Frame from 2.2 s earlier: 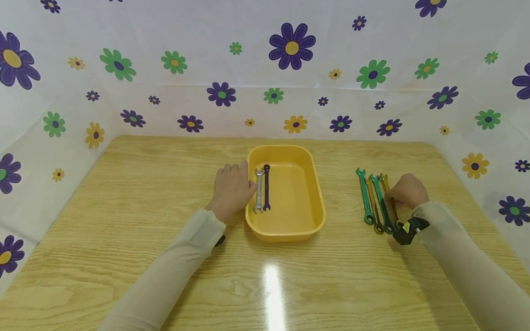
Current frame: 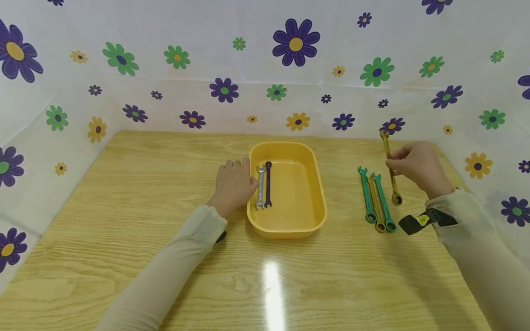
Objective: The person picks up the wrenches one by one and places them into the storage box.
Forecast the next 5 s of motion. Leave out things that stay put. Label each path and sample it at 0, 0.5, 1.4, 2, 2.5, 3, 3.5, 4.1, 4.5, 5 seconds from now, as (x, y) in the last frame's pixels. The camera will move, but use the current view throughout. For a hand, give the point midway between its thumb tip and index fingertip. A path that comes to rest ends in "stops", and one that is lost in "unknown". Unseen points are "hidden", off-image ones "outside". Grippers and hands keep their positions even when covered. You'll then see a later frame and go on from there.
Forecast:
smaller gold combination wrench: (390, 167) (378, 156) (344, 145) (320, 144) (307, 146) (297, 151) (291, 157) (285, 166) (282, 170) (282, 172)
right hand: (371, 163) (360, 153) (329, 144) (307, 142) (294, 144) (285, 149) (280, 156) (274, 164) (271, 166) (271, 168)

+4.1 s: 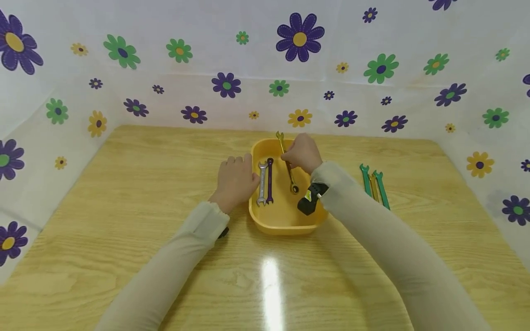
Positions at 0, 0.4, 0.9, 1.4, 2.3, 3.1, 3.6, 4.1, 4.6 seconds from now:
smaller gold combination wrench: (287, 163) (284, 166) (284, 169) (285, 174) (283, 180) (281, 182) (280, 182) stops
right hand: (277, 161) (273, 163) (273, 165) (275, 170) (273, 174) (271, 174) stops

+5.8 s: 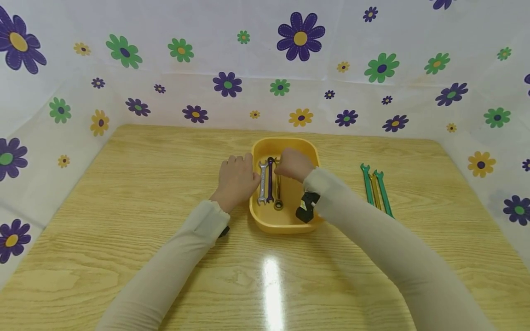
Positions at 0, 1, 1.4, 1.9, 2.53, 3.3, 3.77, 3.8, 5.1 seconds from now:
right hand: (272, 171) (277, 159) (299, 155) (325, 151) (350, 151) (363, 154) (366, 157) (366, 157) (364, 172)

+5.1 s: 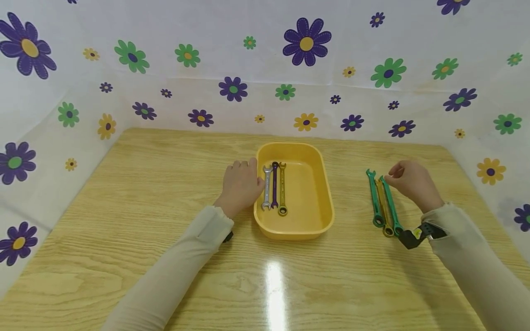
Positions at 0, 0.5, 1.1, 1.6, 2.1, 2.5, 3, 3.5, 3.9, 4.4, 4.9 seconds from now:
right hand: (370, 177) (369, 182) (369, 188) (367, 191) (366, 195) (369, 195) (367, 193) (367, 192) stops

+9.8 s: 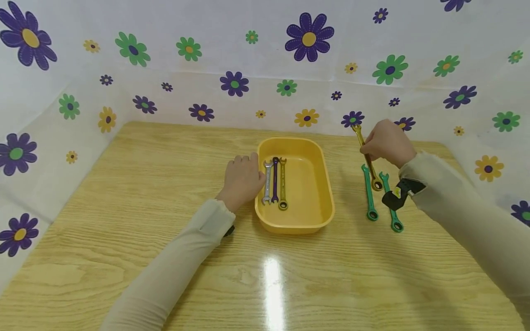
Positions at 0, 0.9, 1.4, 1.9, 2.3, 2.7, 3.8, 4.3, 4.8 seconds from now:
larger gold combination wrench: (367, 156) (317, 151) (303, 159) (299, 165) (293, 171) (293, 174) (295, 182) stops
right hand: (348, 155) (303, 149) (293, 155) (288, 160) (283, 164) (283, 166) (285, 174) stops

